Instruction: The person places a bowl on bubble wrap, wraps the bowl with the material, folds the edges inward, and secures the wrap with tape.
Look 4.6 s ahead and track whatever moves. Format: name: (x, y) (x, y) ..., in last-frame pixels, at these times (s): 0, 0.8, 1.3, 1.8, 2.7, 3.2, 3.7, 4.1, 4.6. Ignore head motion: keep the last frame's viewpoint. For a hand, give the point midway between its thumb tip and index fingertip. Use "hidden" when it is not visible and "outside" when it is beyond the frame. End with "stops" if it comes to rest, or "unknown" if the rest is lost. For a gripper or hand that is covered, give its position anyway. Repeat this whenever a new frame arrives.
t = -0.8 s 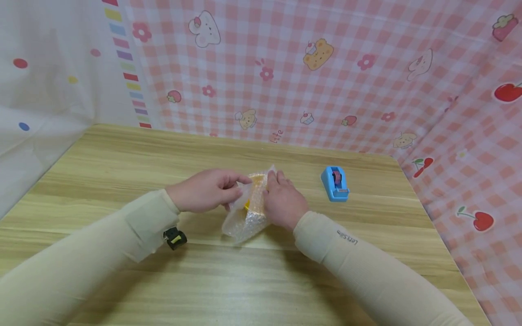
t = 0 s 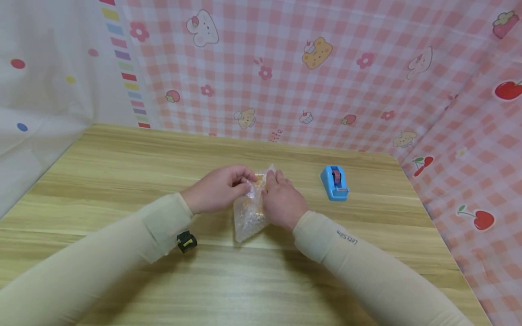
left hand: (253, 184) (251, 185) (251, 193) (252, 194) (261, 193) stops
right hand: (265, 180) (265, 181) (266, 180) (266, 181) (266, 187) (265, 188) (265, 186) (266, 185) (277, 182)

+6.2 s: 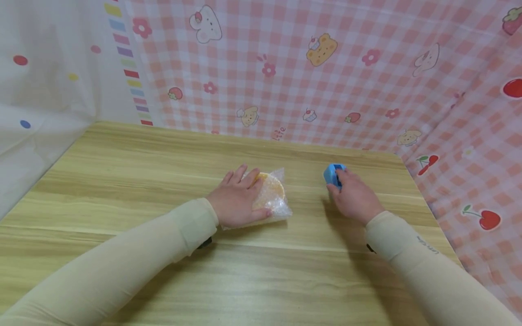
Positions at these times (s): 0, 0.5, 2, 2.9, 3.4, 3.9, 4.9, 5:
right hand: (328, 177) (339, 184) stops

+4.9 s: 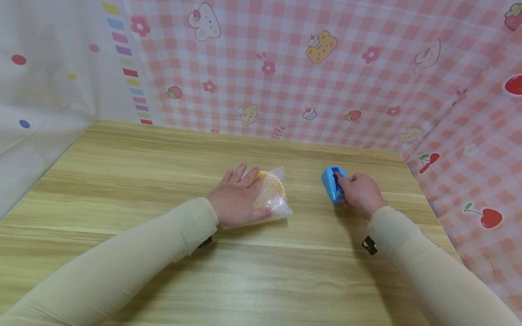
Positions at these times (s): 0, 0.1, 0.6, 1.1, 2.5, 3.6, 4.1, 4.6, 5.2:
right hand: (337, 183) (337, 183) (338, 184) (339, 182) (339, 189) (341, 202) stops

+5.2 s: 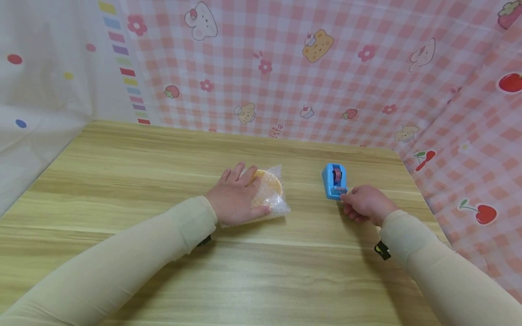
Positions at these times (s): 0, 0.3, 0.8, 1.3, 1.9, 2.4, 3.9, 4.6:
piece of clear tape: (341, 194) (341, 195) (341, 195) (341, 194) (341, 194) (341, 201) (290, 193) (272, 187)
right hand: (338, 203) (338, 202) (338, 201) (338, 201) (339, 202) (340, 207) (289, 193) (271, 187)

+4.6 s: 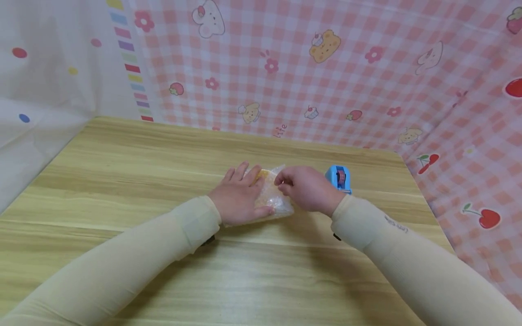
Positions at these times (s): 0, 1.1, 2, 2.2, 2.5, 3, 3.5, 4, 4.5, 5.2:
right hand: (276, 187) (269, 185) (267, 188) (268, 189) (268, 187) (268, 188) (267, 189) (268, 187) (267, 185) (270, 173)

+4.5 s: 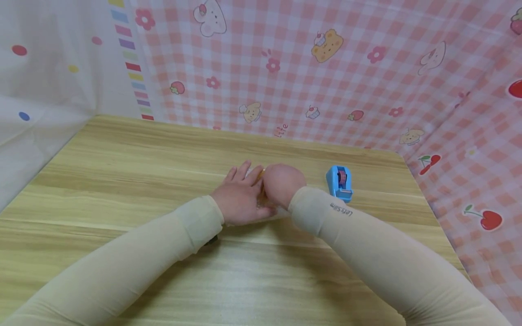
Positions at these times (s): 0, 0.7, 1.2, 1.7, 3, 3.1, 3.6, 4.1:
right hand: (268, 185) (271, 173) (271, 176) (273, 176) (275, 179) stops

